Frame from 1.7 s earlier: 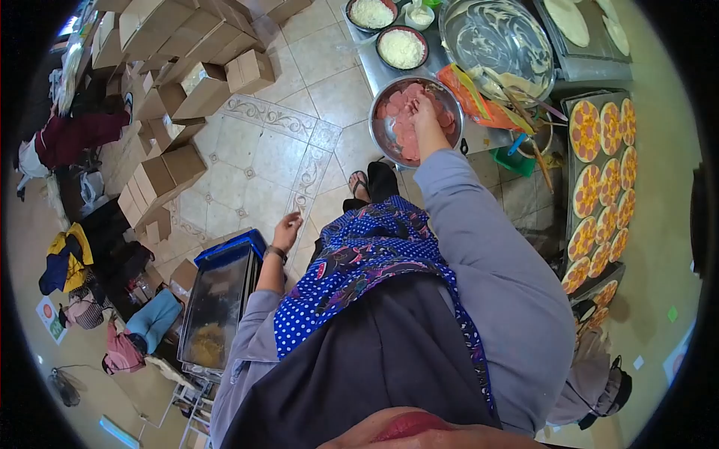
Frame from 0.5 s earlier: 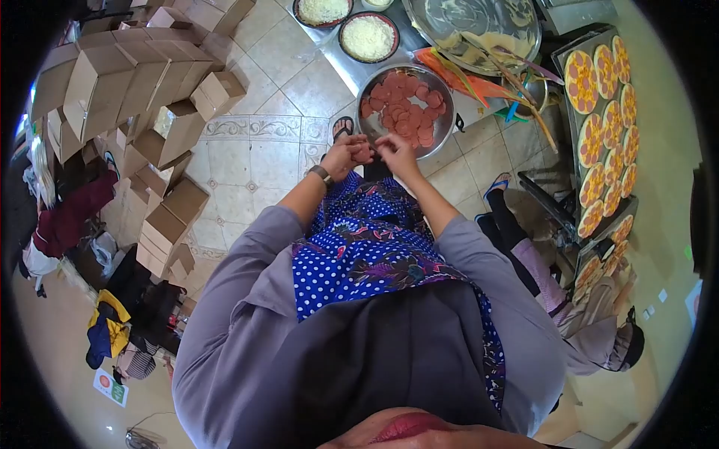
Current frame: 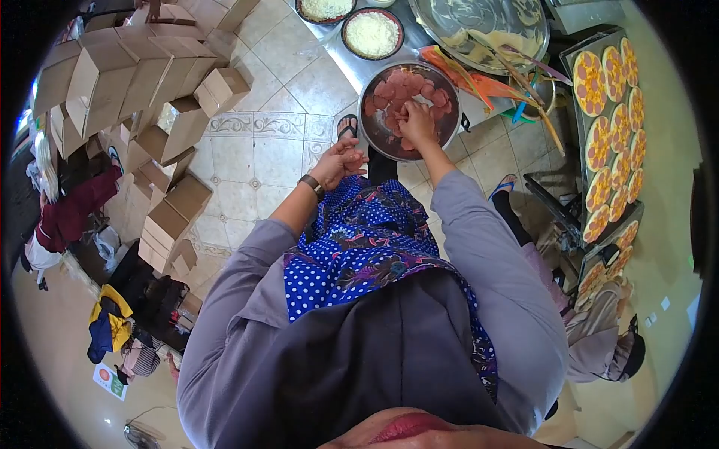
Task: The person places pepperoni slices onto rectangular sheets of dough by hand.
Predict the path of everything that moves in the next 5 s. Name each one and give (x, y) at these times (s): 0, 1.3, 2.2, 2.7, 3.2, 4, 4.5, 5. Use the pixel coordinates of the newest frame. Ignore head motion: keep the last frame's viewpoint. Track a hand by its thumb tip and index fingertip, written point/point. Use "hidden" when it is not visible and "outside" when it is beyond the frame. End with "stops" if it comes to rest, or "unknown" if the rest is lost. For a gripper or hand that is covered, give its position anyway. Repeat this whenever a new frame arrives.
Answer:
handful of pepperoni slices: (352, 164) (356, 160) (359, 153) (363, 146) (361, 142) (346, 152) stops
left hand: (358, 153)/(359, 142) (360, 139)/(370, 147) (367, 136)/(372, 142) (369, 126)/(375, 137) (363, 125)/(373, 134) (347, 135)/(358, 144) (342, 139)/(354, 148) (342, 138)/(354, 144)
right hand: (403, 117)/(405, 107) (406, 118)/(410, 116) (404, 130)/(412, 122) (406, 126)/(411, 120) (400, 96)/(411, 94) (409, 83)/(414, 83) (398, 83)/(410, 76) (396, 86)/(401, 85)

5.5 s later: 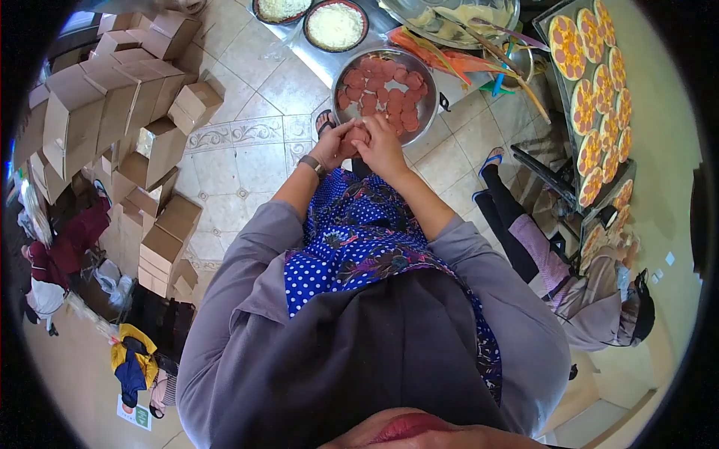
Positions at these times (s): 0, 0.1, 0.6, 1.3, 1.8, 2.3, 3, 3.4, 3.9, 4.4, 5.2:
handful of pepperoni slices: (352, 141) (356, 137) (345, 133) (349, 128) (341, 127) (329, 131) (324, 139) (321, 140) (316, 142) (328, 141) (317, 145)
left hand: (350, 117)/(365, 125) (354, 117)/(369, 124) (342, 115)/(353, 121) (345, 108)/(362, 116) (334, 107)/(352, 112) (320, 113)/(339, 117) (316, 121)/(337, 125) (313, 122)/(332, 127) (307, 125)/(327, 127) (322, 114)/(341, 121) (310, 128)/(326, 129)
right hand: (356, 139)/(360, 129) (362, 134)/(366, 121) (401, 112)/(401, 102) (381, 113)/(380, 107) (398, 99)/(403, 91) (386, 94)/(393, 81) (373, 82)/(393, 84) (387, 71)/(392, 72) (397, 71)/(398, 71) (320, 146)/(326, 131) (378, 70)/(382, 78)

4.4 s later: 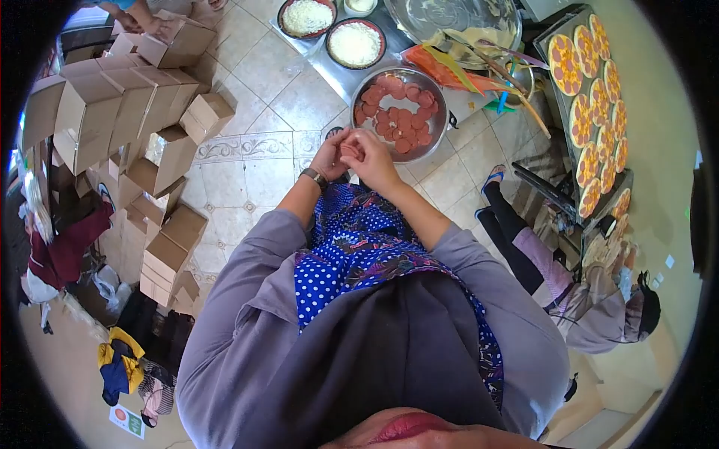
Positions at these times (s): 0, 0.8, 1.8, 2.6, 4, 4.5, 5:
handful of pepperoni slices: (349, 152) (338, 156) (335, 162) (333, 166) (453, 259) (486, 330) (498, 367)
left hand: (344, 127)/(362, 134) (331, 139)/(346, 141) (330, 144)/(345, 147) (328, 148)/(346, 151) (469, 249)/(467, 256) (497, 328)/(491, 331) (504, 367)/(497, 370)
right hand: (344, 155)/(351, 141) (393, 88)/(396, 95) (381, 87)/(397, 86) (403, 93)/(408, 93) (433, 310)/(430, 312) (420, 339)/(417, 339) (421, 363)/(420, 363)

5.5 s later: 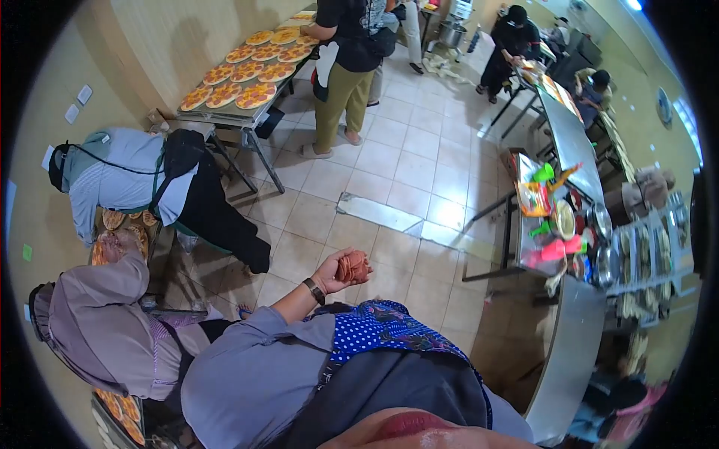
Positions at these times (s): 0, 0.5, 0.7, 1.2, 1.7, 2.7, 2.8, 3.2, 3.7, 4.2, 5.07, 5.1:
handful of pepperoni slices: (353, 267) (382, 153) (400, 103) (431, 58) (421, 36) (419, 7) (417, 7) (425, 5) (457, 13) (462, 14) (465, 7) (466, 7)
left hand: (350, 249)/(365, 255) (377, 140)/(387, 144) (395, 92)/(405, 97) (426, 51)/(432, 55) (415, 31)/(420, 34) (414, 5)/(418, 6) (412, 4)/(416, 6) (424, 2)/(427, 5) (457, 12)/(460, 14) (461, 12)/(464, 14) (464, 6)/(467, 8) (465, 6)/(468, 8)
right hand: (443, 346)/(443, 350) (456, 188)/(459, 190) (466, 190)/(468, 189) (490, 144)/(491, 145) (463, 67)/(465, 68) (449, 27)/(451, 29) (446, 27)/(448, 29) (460, 38)/(461, 40) (482, 50)/(483, 52) (475, 37)/(476, 39) (485, 26)/(486, 28) (487, 26)/(487, 28)

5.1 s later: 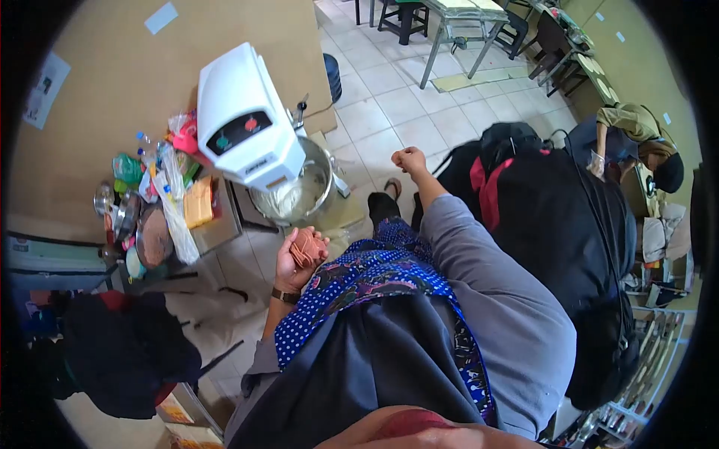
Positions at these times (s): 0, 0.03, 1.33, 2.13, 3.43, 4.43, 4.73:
handful of pepperoni slices: (307, 248) (310, 238) (401, 6) outside outside stops
thin stack of pepperoni slices: hidden hidden (456, 23) outside outside stops
left hand: (295, 229)/(313, 230) (296, 218)/(315, 220) (400, 0)/(407, 4) outside outside stops
right hand: (400, 153)/(401, 153) (402, 143)/(403, 143) (458, 24)/(455, 26) outside outside stops

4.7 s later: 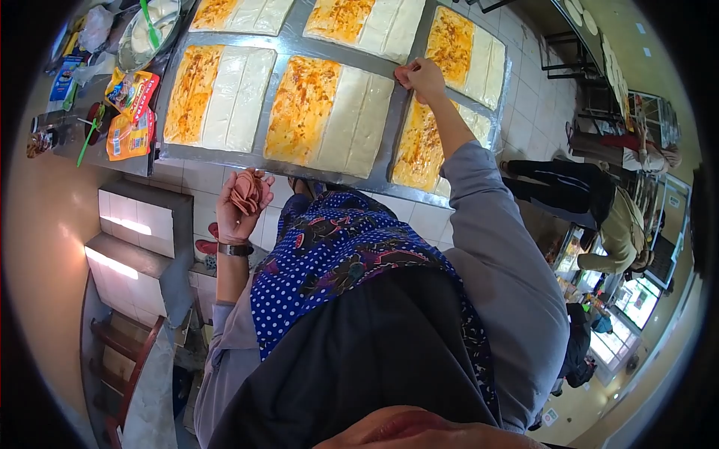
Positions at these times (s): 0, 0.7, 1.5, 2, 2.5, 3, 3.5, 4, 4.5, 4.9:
handful of pepperoni slices: (249, 192) (254, 180) (249, 185) (254, 182) (254, 185) (254, 187) (248, 191) (256, 178) stops
round pepperoni slice: hidden hidden hidden hidden hidden hidden (409, 88) (407, 172) stops
left hand: (230, 175)/(253, 169) (238, 158)/(261, 156) (231, 166)/(254, 164) (240, 160)/(262, 159) unknown
right hand: (407, 73)/(408, 69) (427, 100)/(433, 99) (423, 129)/(425, 127) (426, 139)/(430, 138) (429, 141)/(429, 132) (412, 75)/(414, 72) (415, 88)/(421, 85) (411, 173)/(418, 170) (417, 180)/(414, 175) (425, 174)/(418, 160)

